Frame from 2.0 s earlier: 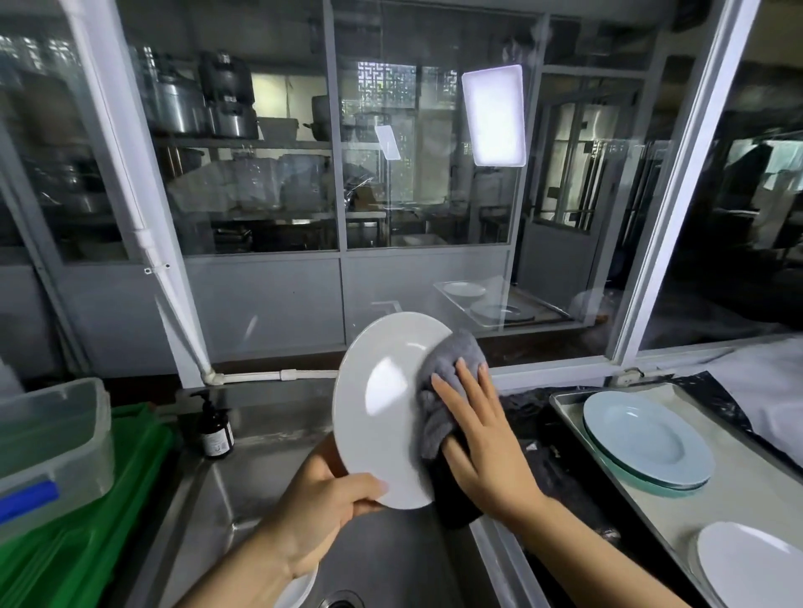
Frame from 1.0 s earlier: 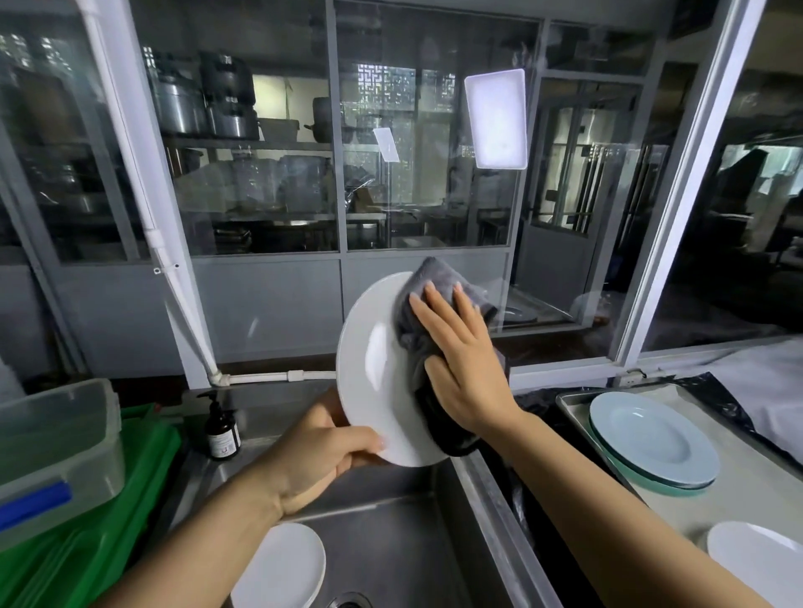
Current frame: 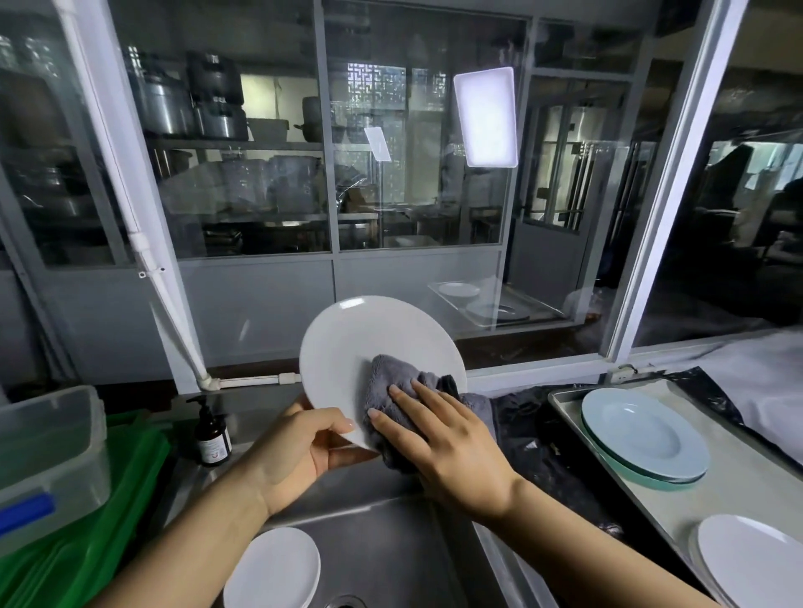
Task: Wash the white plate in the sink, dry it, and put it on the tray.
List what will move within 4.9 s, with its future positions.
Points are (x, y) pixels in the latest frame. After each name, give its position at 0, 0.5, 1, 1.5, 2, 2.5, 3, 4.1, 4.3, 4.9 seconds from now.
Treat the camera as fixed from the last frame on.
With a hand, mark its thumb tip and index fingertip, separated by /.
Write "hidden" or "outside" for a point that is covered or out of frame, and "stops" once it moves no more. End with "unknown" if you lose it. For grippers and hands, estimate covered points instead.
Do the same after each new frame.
white plate: (380, 372) (372, 383) (373, 400) (364, 434) (369, 397) (369, 374) (351, 382) (356, 391) (357, 397) (355, 388)
gray and yellow cloth: (420, 407) (431, 412) (434, 360) (386, 362) (425, 367) (375, 366) (415, 383) (412, 412) (410, 403) (401, 434)
left hand: (353, 433)/(370, 395) (330, 374)/(313, 334) (365, 423)/(330, 437) (366, 429)/(367, 405) (352, 381)/(359, 382) (321, 336)/(352, 346) (285, 349)/(322, 349) (331, 379)/(334, 390) (355, 403)/(345, 407) (341, 412)/(344, 392)
right hand: (408, 439)/(378, 404) (414, 422)/(394, 408) (432, 382)/(422, 318) (390, 399)/(357, 335) (421, 400)/(422, 329) (362, 422)/(332, 345) (421, 420)/(402, 357) (420, 411)/(415, 346) (413, 390)/(422, 323) (413, 410)/(394, 379)

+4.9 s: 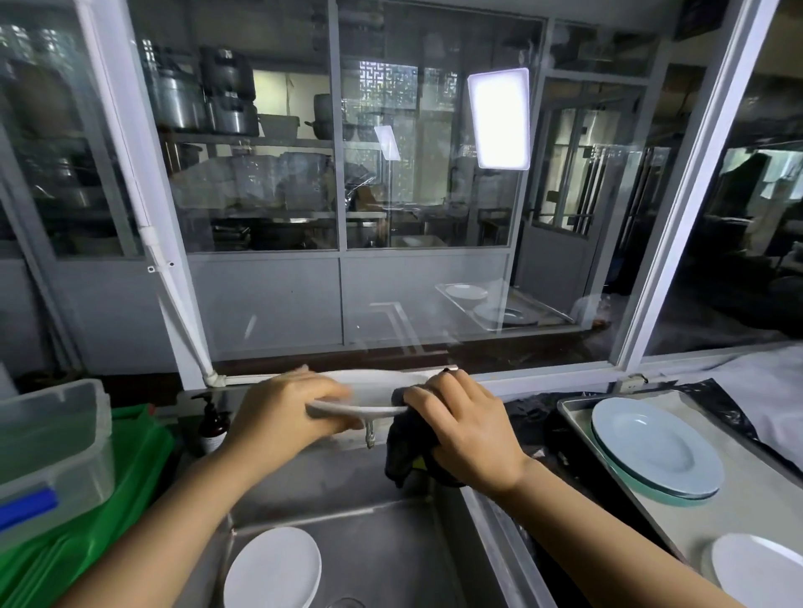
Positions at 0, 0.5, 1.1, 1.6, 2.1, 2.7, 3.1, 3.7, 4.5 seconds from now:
white plate: (368, 392) (370, 432) (377, 456) (388, 498) (441, 569) outside outside outside outside
gray and yellow cloth: (417, 445) (427, 497) (393, 471) (418, 481) (483, 557) outside outside outside outside
left hand: (353, 418)/(355, 396) (333, 443)/(354, 434) (352, 505)/(366, 456) (364, 549)/(381, 494) outside/(438, 556) outside outside outside (766, 581)/(768, 545)
right hand: (427, 418)/(408, 386) (443, 481)/(399, 428) (400, 514)/(374, 443) (411, 496)/(399, 433) (453, 598)/(451, 528) outside outside outside/(600, 607) outside

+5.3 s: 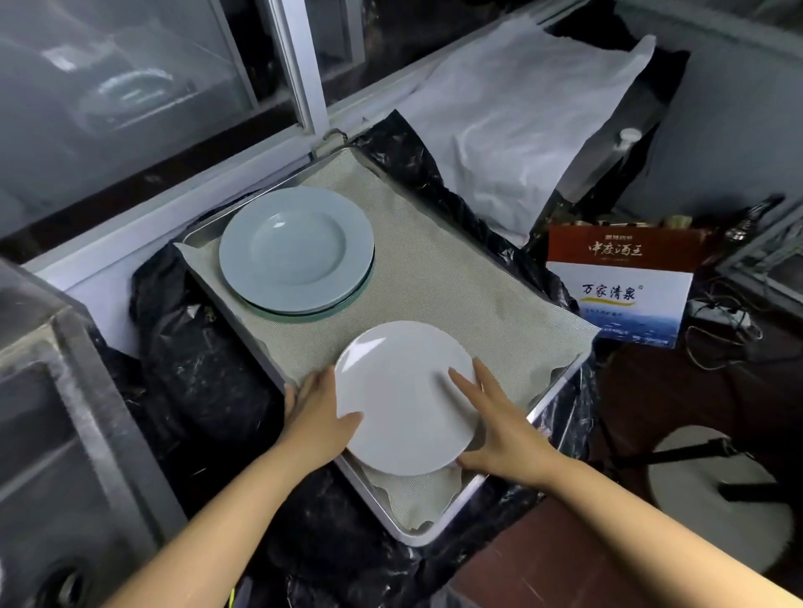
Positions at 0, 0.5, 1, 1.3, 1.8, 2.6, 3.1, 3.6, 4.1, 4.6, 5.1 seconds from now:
left hand: (359, 404)/(335, 362) (357, 407)/(334, 355) (305, 416)/(272, 365) (120, 490)/(83, 437) outside outside outside outside outside outside outside
right hand: (448, 457)/(450, 365) (447, 454)/(448, 362) (389, 458)/(396, 358) (215, 493)/(217, 387) outside outside outside outside outside outside outside

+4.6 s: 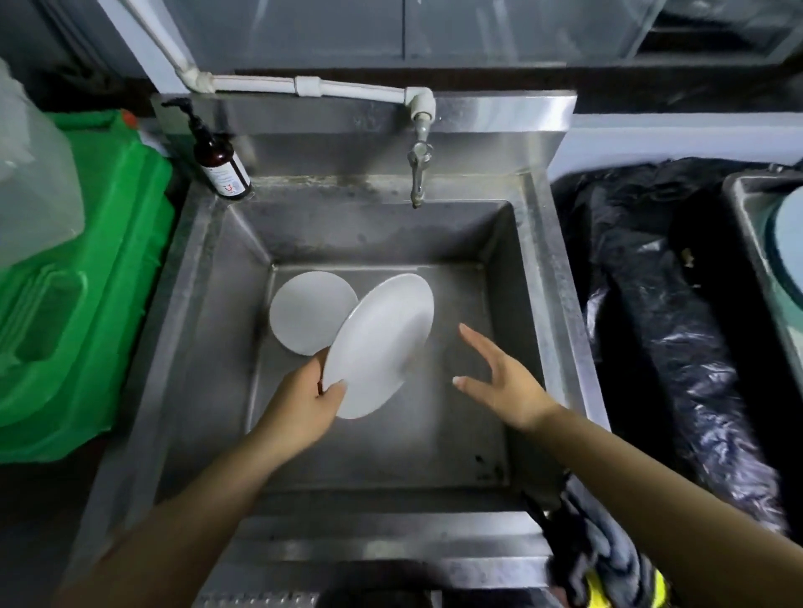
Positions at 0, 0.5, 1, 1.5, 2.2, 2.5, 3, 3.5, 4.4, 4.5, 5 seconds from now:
white plate: (378, 345) (419, 381) (459, 365) (502, 274) (498, 234) (549, 195) (589, 161) (675, 128) (640, 128) (633, 130) (569, 196)
gray and yellow cloth: (602, 552) (603, 507) (623, 488) (616, 418) (534, 312) (575, 260) (748, 140) (794, 131) (718, 225) (725, 237) (717, 286)
left hand: (344, 380)/(345, 345) (414, 438)/(410, 396) (459, 459)/(453, 399) (465, 412)/(467, 336) (402, 384)/(449, 294) (479, 341)/(512, 255) (577, 307)/(588, 216) (649, 295)/(663, 197) (658, 199)/(646, 149) (638, 180)/(640, 145) (462, 232)/outside
right hand: (453, 380)/(458, 325) (576, 556)/(570, 492) (618, 479)/(605, 416) (653, 426)/(680, 323) (473, 363)/(513, 256) (535, 367)/(530, 241) (711, 166)/outside (716, 189)/outside (651, 293)/(634, 209) (686, 288)/(641, 216) (658, 331)/(667, 284)

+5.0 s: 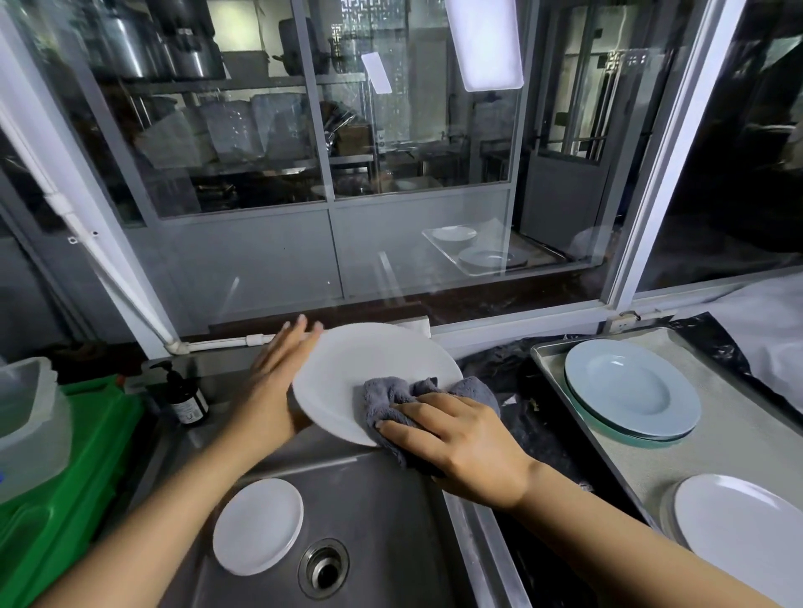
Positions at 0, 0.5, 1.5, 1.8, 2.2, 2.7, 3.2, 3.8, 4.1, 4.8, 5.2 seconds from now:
white plate: (374, 382) (369, 369) (327, 364) (334, 352) (315, 370) (325, 402) (320, 402) (325, 408) (333, 431) (315, 470) (276, 532)
gray and yellow cloth: (420, 411) (440, 351) (399, 337) (373, 328) (345, 400) (395, 371) (371, 379) (379, 432) (375, 488) (286, 480) (285, 534)
left hand: (321, 410)/(324, 321) (357, 405)/(342, 407) (290, 333)/(302, 343) (284, 328)/(305, 343) (248, 338)/(299, 359) (308, 377)/(304, 388) (332, 431)/(311, 436) (265, 390)/(313, 414) (296, 453)/(321, 432) (279, 524)/(303, 464) (229, 589)/(283, 520)
right hand: (412, 440)/(385, 413) (426, 379)/(429, 303) (387, 386)/(384, 307) (362, 381)/(337, 305) (354, 470)/(311, 405) (407, 393)/(372, 316) (383, 398)/(359, 324) (401, 427)/(376, 390) (401, 492)/(380, 430) (313, 524)/(292, 452) (316, 536)/(328, 461)

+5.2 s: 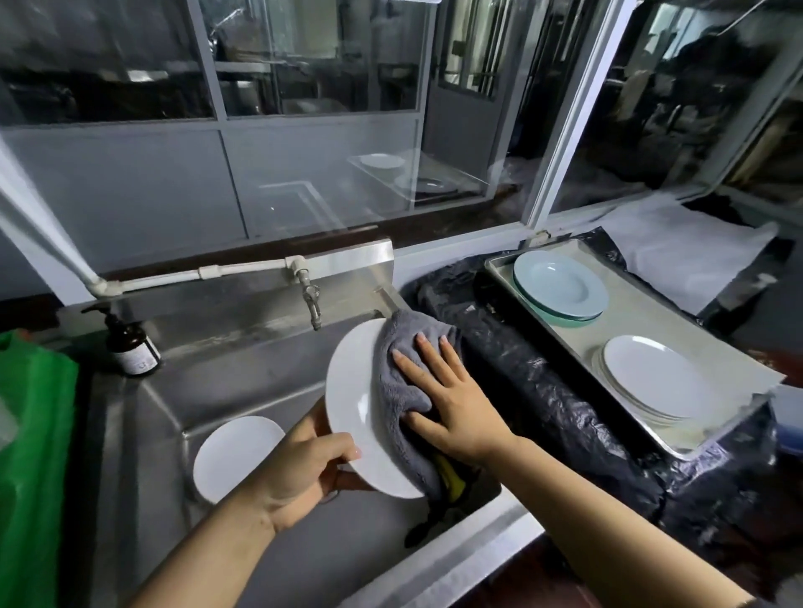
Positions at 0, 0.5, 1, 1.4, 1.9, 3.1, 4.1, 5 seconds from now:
white plate: (383, 407) (433, 460) (443, 457) (464, 443) (565, 370) (690, 345) (669, 362) (673, 359)
gray and yellow cloth: (419, 395) (488, 464) (520, 507) (519, 505) (504, 508) stops
left hand: (360, 457)/(379, 400) (407, 501)/(425, 450) (408, 497)/(419, 462) (433, 478)/(435, 448) (531, 396)/(529, 372) (636, 343)/(639, 326) (620, 359)/(601, 336) (612, 349)/(593, 322)
right hand: (404, 410)/(398, 349) (488, 462)/(492, 419) (517, 503)/(518, 468) (525, 500)/(517, 464) (600, 421)/(595, 376) (707, 392)/(732, 356) (684, 413)/(700, 364) (661, 384)/(663, 348)

